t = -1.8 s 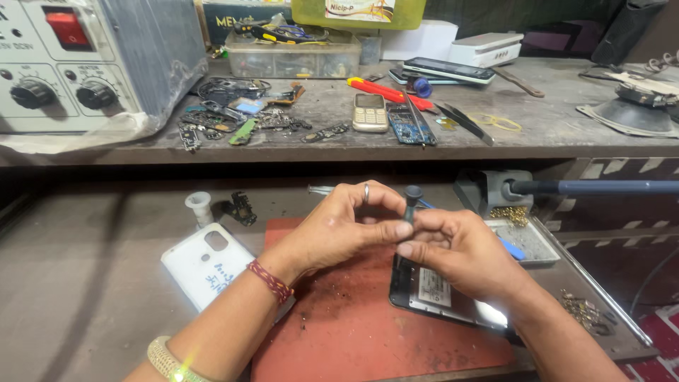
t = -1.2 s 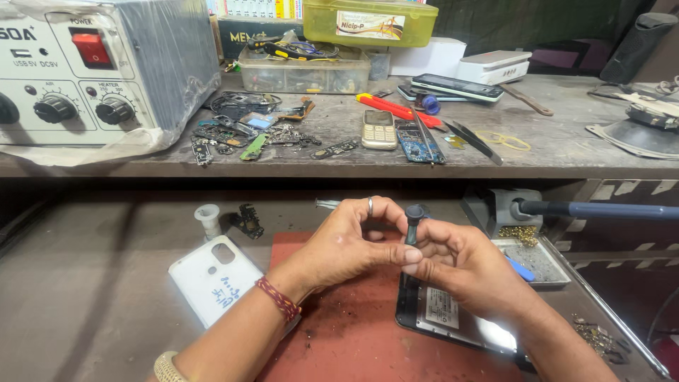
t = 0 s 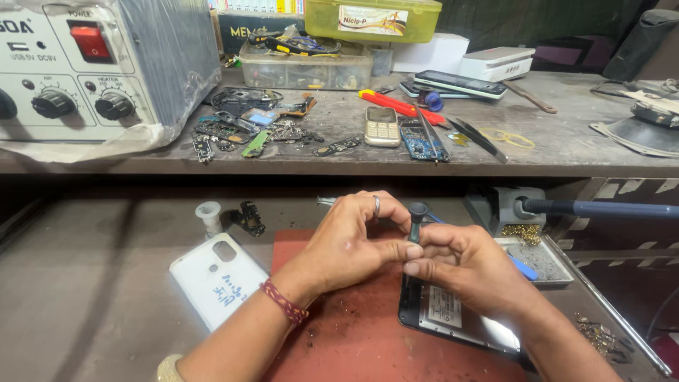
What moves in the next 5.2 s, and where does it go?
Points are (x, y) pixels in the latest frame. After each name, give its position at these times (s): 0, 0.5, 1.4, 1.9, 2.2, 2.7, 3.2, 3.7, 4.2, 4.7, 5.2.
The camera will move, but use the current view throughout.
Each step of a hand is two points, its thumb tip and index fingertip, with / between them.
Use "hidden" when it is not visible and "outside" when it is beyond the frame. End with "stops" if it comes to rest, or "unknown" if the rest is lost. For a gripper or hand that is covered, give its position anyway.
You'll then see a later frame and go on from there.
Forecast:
left hand: (414, 252)/(404, 233) (414, 253)/(436, 227) (421, 237)/(422, 225) (413, 245)/(433, 227) (412, 251)/(406, 234) (418, 239)/(430, 229) (420, 253)/(399, 234) (418, 248)/(431, 237) (421, 254)/(398, 229) (416, 248)/(403, 234) (418, 242)/(428, 229)
right hand: (411, 265)/(407, 262) (418, 266)/(399, 254) (416, 266)/(402, 256) (418, 267)/(408, 267) (414, 268)/(406, 265) (413, 267)/(402, 258) (407, 269)/(419, 269) (418, 269)/(406, 262) (407, 265)/(419, 268) (411, 271)/(403, 264) (411, 264)/(401, 255)

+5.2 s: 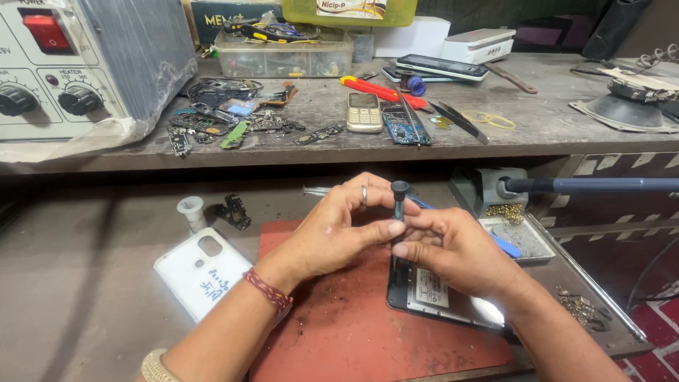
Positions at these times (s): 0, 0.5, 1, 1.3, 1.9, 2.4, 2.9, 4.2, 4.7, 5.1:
black and teal precision screwdriver: (398, 224) (392, 225) (392, 224) (390, 223) (389, 225) (399, 224) (398, 218) (406, 203) (372, 201) (364, 192)
left hand: (403, 228)/(413, 214) (409, 242)/(376, 219) (399, 228)/(398, 215) (404, 237)/(377, 214) (400, 235)/(381, 215) (405, 231)/(406, 220) (401, 221)/(390, 192) (382, 207)/(385, 203) (376, 193)/(378, 193) (364, 188)/(371, 192)
right hand: (398, 251)/(388, 242) (392, 255)/(401, 253) (400, 246)/(385, 228) (393, 253)/(385, 237) (399, 255)/(385, 234) (404, 248)/(387, 226) (395, 244)/(387, 239) (401, 224)/(395, 213) (394, 230)/(388, 216) (401, 240)/(398, 227)

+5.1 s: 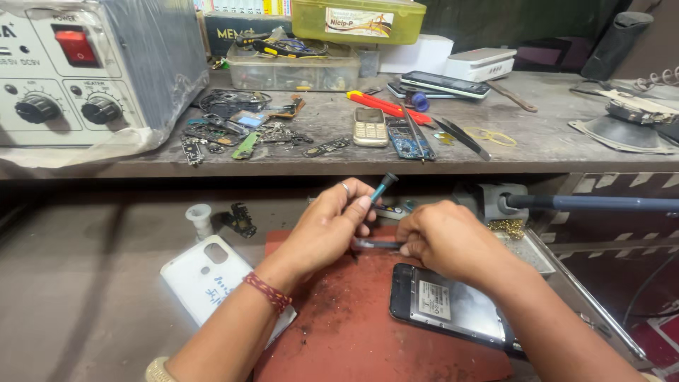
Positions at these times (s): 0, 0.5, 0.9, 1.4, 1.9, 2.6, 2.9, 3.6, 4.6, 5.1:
black and teal precision screwdriver: (369, 204) (373, 244) (381, 261) stops
black metal tweezers: (390, 245) (445, 204) (421, 221) (420, 231) (421, 233) (424, 236) (427, 233) (425, 235) (428, 233) (432, 231)
left hand: (369, 200)/(376, 204) (371, 247)/(369, 235) (377, 264)/(379, 250) (389, 281)/(402, 255) (388, 284)/(402, 255) stops
right hand: (404, 252)/(402, 239) (445, 219)/(450, 217) (414, 242)/(411, 229) (413, 250)/(411, 240) (415, 255)/(410, 242) (416, 255)/(411, 242) (419, 252)/(415, 240) (416, 257)/(412, 243) (418, 254)/(415, 240) (421, 251)/(420, 239)

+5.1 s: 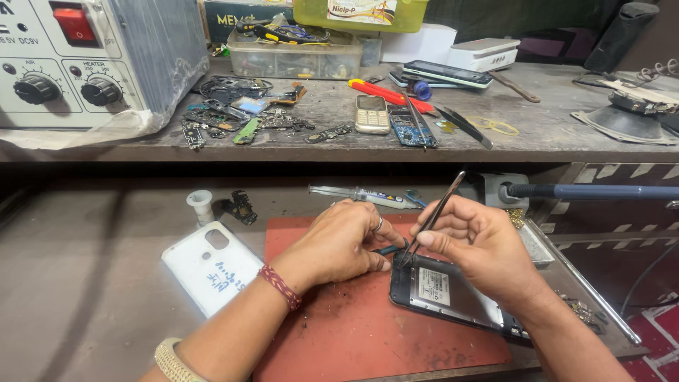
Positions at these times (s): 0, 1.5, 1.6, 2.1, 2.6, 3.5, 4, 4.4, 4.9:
black metal tweezers: (433, 216) (428, 212) (428, 212) (418, 212) (413, 217) (418, 215) (418, 216) (412, 220) (410, 223)
right hand: (421, 236)/(420, 224) (416, 222)/(423, 223) (414, 221)/(425, 221) (402, 227)/(420, 226) (401, 233)/(414, 222) (404, 233)/(414, 224) (401, 234)/(415, 226) (399, 236)/(413, 226) (396, 239)/(411, 229)

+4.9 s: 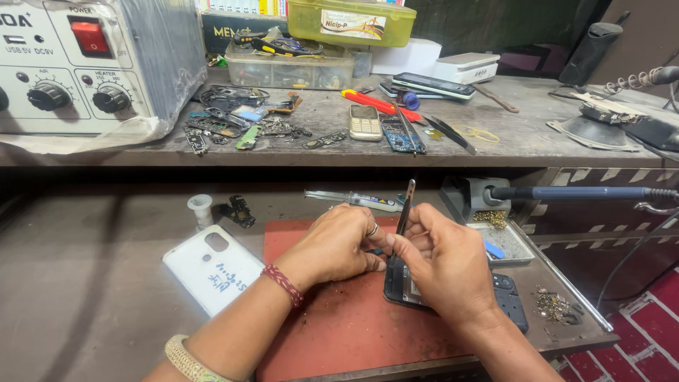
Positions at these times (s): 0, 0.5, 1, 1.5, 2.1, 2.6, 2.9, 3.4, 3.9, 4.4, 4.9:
black and teal precision screwdriver: (377, 253) (377, 252) (378, 252) (377, 252) (376, 252) (379, 215) (382, 203) (396, 217) (398, 218) (397, 217) (400, 228)
black metal tweezers: (402, 223) (410, 218) (409, 220) (405, 221) (413, 216) (430, 201) (440, 194) (424, 192) hidden hidden hidden
left hand: (380, 269)/(385, 247) (382, 273)/(390, 253) (383, 271)/(388, 251) (382, 269)/(389, 251) (380, 272)/(388, 252) (374, 225)/(379, 201) (380, 199)/(391, 179) (395, 216)/(408, 196) (395, 220)/(409, 201) (394, 218)/(409, 200) (391, 224)/(405, 212)
right hand: (390, 237)/(403, 228) (397, 233)/(409, 229) (396, 235)/(404, 223) (394, 236)/(403, 223) (401, 233)/(411, 233) (415, 214)/(425, 219) (425, 207)/(435, 213) (421, 208)/(424, 190) (402, 234)/(402, 222) (402, 230)/(401, 217) (404, 254)/(384, 223)

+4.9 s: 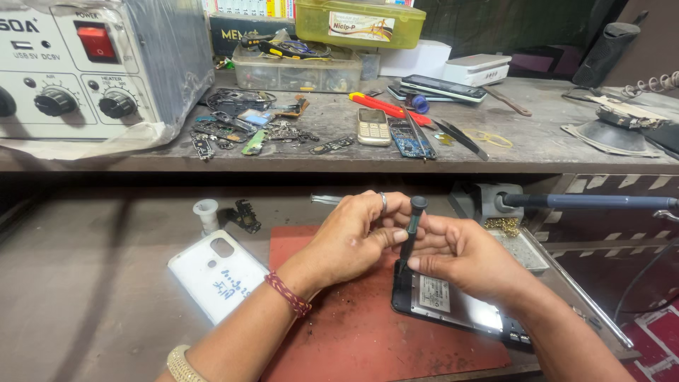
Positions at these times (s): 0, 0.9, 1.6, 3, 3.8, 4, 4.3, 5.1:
left hand: (401, 234)/(415, 221) (418, 237)/(433, 221) (417, 247)/(410, 214) (408, 242)/(413, 189) (408, 236)/(421, 159) (410, 236)/(408, 162) (400, 233)/(421, 163) (415, 238)/(425, 226)
right hand: (414, 264)/(393, 232) (409, 261)/(403, 249) (405, 257)/(420, 256) (406, 258)/(405, 245) (408, 256)/(395, 230) (403, 253)/(408, 246) (398, 257)/(403, 246) (406, 260)/(396, 246)

